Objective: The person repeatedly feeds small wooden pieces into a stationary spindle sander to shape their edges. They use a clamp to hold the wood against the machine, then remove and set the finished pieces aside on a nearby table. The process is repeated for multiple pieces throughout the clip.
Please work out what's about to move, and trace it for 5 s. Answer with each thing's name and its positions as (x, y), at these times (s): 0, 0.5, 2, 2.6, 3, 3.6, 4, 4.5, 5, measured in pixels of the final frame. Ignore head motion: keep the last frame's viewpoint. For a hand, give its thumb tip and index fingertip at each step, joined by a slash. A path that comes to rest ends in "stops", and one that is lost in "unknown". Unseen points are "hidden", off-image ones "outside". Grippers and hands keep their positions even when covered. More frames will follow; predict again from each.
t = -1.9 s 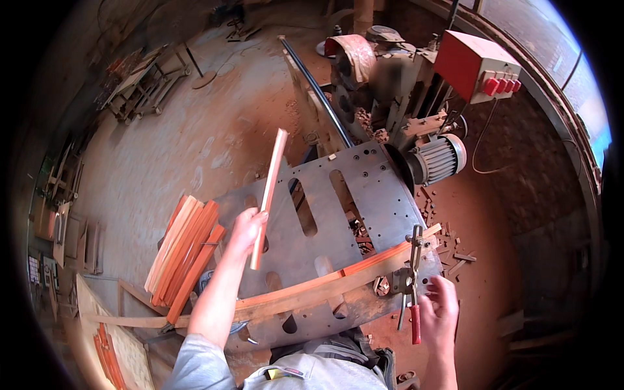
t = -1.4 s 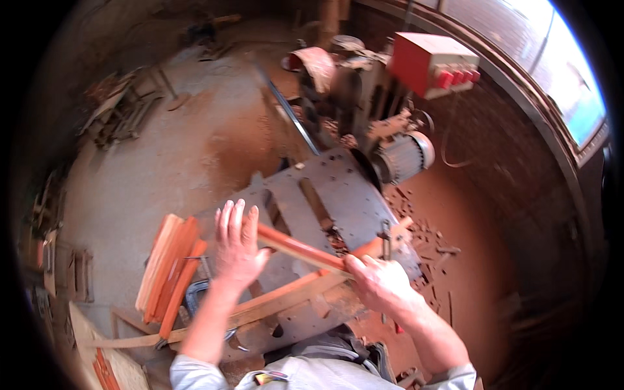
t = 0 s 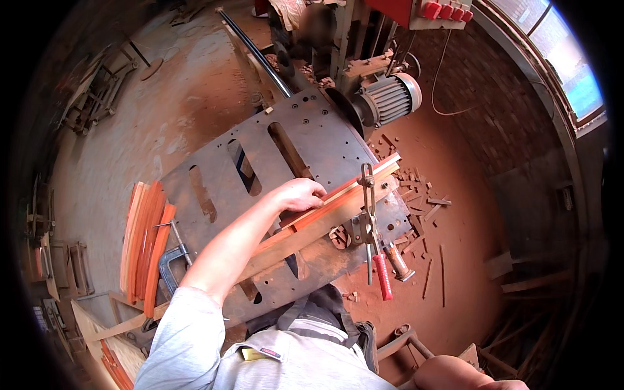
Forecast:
curved orange wooden slat: (347, 198) (347, 198) (344, 190) (364, 179) (364, 184) (350, 183) (340, 180) (288, 154) (248, 89)
curved pale wooden slat: (341, 190) (339, 190) (345, 191) (350, 173) (346, 170) (337, 165) (329, 159) (286, 139) (250, 89)
slotted metal sliding table: (278, 205) (278, 205) (276, 206) (279, 193) (272, 187) (261, 182) (255, 175) (222, 165) (195, 130)
red-handled toggle clamp: (371, 229) (371, 229) (372, 223) (362, 217) (355, 216) (352, 203) (347, 194) (319, 170) (261, 114)
left hand: (321, 205)/(323, 196) (322, 204)/(323, 195) (340, 228)/(332, 198) (330, 222)/(324, 193) (324, 216)/(320, 188) (320, 205)/(316, 179) (315, 198)/(310, 173) (288, 178)/(276, 149) (240, 131)/(232, 105)

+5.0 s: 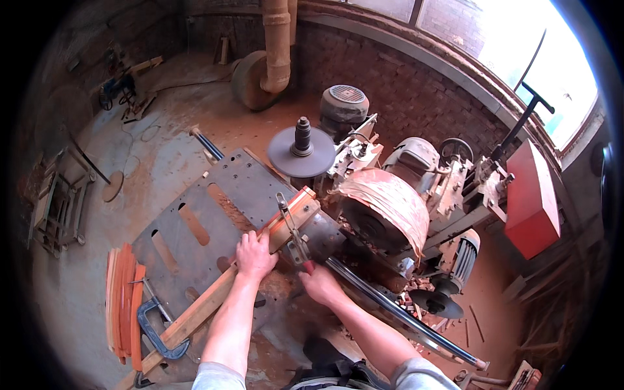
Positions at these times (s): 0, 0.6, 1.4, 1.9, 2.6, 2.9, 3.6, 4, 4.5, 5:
curved orange wooden slat: (286, 219) (248, 196) (228, 183) (185, 198) (210, 366) outside outside (488, 380) (527, 379) hidden
curved pale wooden slat: (281, 214) (246, 194) (228, 182) (181, 198) (195, 363) outside outside (474, 376) (519, 362) (523, 328)
slotted metal sliding table: (224, 249) (203, 221) (178, 194) (184, 202) (239, 280) (293, 323) (387, 385) (463, 371) hidden hidden
red-handled toggle clamp: (297, 241) (258, 212) (219, 174) (227, 185) (313, 272) (380, 322) (464, 370) hidden hidden hidden
left hand: (275, 255)/(265, 231) (242, 226)/(233, 203) (217, 187)/(217, 184) (174, 206)/(181, 200) (207, 389)/(202, 368) outside outside outside (515, 382)/(518, 372) (515, 364)/(516, 349)
right hand: (299, 273)/(304, 269) (259, 241)/(267, 239) (222, 196)/(229, 203) (232, 201)/(237, 207) (306, 283)/(314, 294) (368, 329)/(374, 338) (459, 378)/(456, 380) outside/(499, 378) (526, 383)/(524, 379) unknown

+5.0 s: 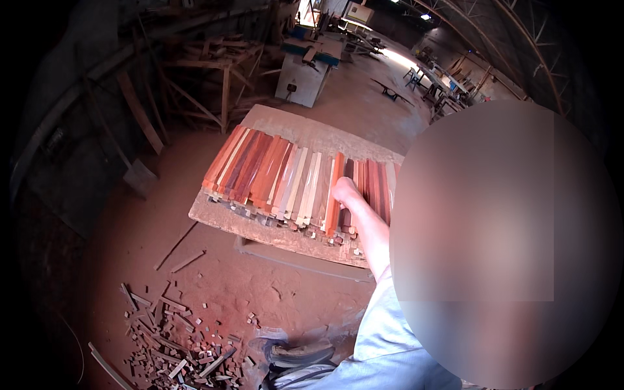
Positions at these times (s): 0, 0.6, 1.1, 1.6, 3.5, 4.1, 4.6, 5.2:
curved orange wooden slat: (335, 195) (350, 195) hidden hidden hidden hidden hidden hidden
curved pale wooden slat: (122, 381) (128, 388) (142, 386) outside outside stops
right hand: (334, 193)/(335, 191) (350, 187)/(352, 184) outside/(181, 370) outside outside outside outside outside

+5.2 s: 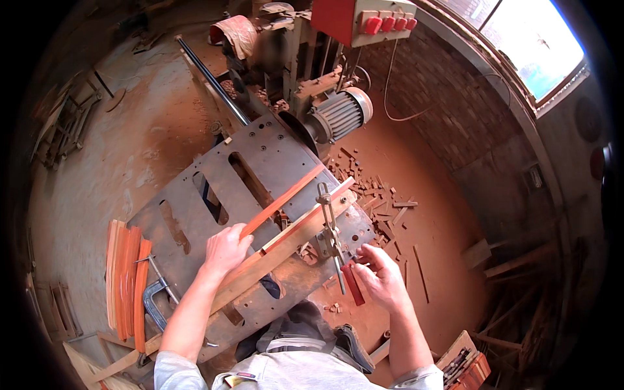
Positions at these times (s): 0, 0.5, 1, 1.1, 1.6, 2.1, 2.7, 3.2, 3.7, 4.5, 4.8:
curved pale wooden slat: (307, 215) (314, 211) (310, 216) (310, 217) (312, 215) (312, 215) (314, 211) (316, 206) (314, 200) (309, 203) (304, 201)
curved orange wooden slat: (274, 207) (307, 204) (303, 211) (303, 212) (307, 208) (308, 208) (311, 204) (310, 200) (308, 192) (300, 194) (296, 192)
slotted metal sliding table: (249, 222) (249, 222) (249, 222) (249, 222) (249, 222) (249, 222) (249, 222) (249, 224) (239, 214) (231, 204) (223, 195)
red-handled toggle clamp: (331, 237) (332, 236) (336, 239) (336, 239) (336, 241) (336, 241) (331, 239) (326, 234) (315, 229) (312, 220) (313, 214)
left hand: (251, 238)/(245, 227) (279, 229)/(278, 221) (286, 225)/(288, 217) (288, 225)/(289, 218) (290, 227)/(289, 217) (291, 226)/(291, 219) (302, 247)/(292, 216) (299, 248)/(292, 219) (291, 239)/(285, 213) (289, 235)/(283, 210) (288, 230)/(281, 210)
right hand: (355, 266)/(361, 248) (345, 280)/(352, 263) (349, 282)/(353, 265) (349, 282)/(353, 265) (361, 201)/(365, 190) (353, 186)/(357, 176) (326, 285)/(351, 259) (325, 271)/(329, 269) (317, 263)/(320, 260) (316, 256)/(315, 251) (316, 251)/(315, 251)

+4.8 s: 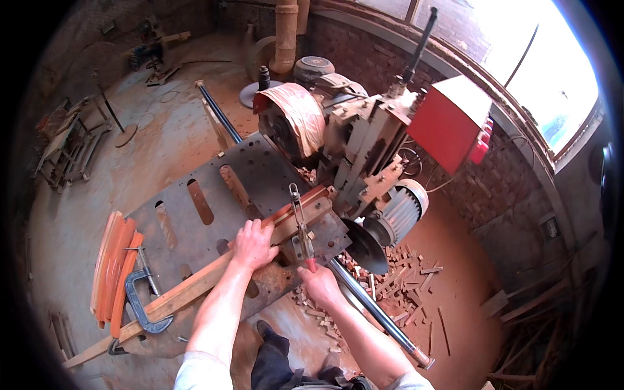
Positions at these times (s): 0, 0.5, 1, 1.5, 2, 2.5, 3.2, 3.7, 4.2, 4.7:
curved pale wooden slat: (290, 214) (289, 211) (279, 202) (276, 198) (274, 188) (269, 185) (232, 247) (326, 337) (392, 365) (428, 379)
curved orange wooden slat: (285, 210) (284, 206) (275, 198) (273, 194) (270, 183) (265, 182) (221, 249) (319, 342) (387, 369) (424, 382)
slotted metal sliding table: (229, 229) (226, 229) (224, 219) (226, 217) (227, 208) (230, 195) (246, 225) (315, 273) (376, 329) (412, 360)
red-handled toggle clamp: (303, 236) (306, 232) (290, 222) (289, 219) (288, 203) (289, 193) (295, 205) (355, 255) (410, 304) (444, 327)
left hand: (276, 249)/(270, 226) (276, 244)/(272, 220) (267, 234)/(263, 212) (265, 230)/(260, 209) (266, 214)/(258, 196) (261, 193)/(255, 186) (232, 263)/(227, 250) (334, 357)/(316, 342) (396, 381)/(383, 369) (430, 389)/(422, 381)
right hand: (300, 267)/(302, 274) (304, 262)/(308, 272) (292, 250)/(295, 256) (288, 246)/(291, 249) (291, 227)/(293, 230) (295, 209)/(299, 215) (292, 219)/(297, 228) (347, 266)/(352, 273) (410, 313)/(413, 315) (451, 335)/(451, 337)

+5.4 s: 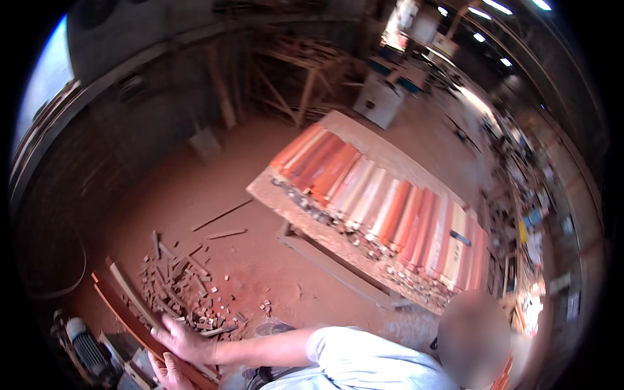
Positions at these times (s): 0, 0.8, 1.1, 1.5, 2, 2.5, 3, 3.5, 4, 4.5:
curved pale wooden slat: (156, 325) (399, 200) (406, 196) hidden hidden hidden hidden hidden hidden hidden
curved orange wooden slat: (144, 337) (136, 337) (132, 337) (128, 337) outside (176, 388) (182, 375) stops
left hand: (163, 354)/(152, 341) (135, 322)/(128, 315) (134, 319)/(134, 311) (147, 341)/(149, 334) outside outside (198, 380)/(199, 376) outside outside outside
right hand: (155, 326)/(157, 319) (407, 185)/(412, 187) (407, 178)/(413, 178) (212, 337)/(186, 287) outside (191, 373)/(176, 365) (196, 367)/(185, 358) (162, 339)/(160, 336) (163, 347)/(162, 345) (169, 348)/(165, 345)

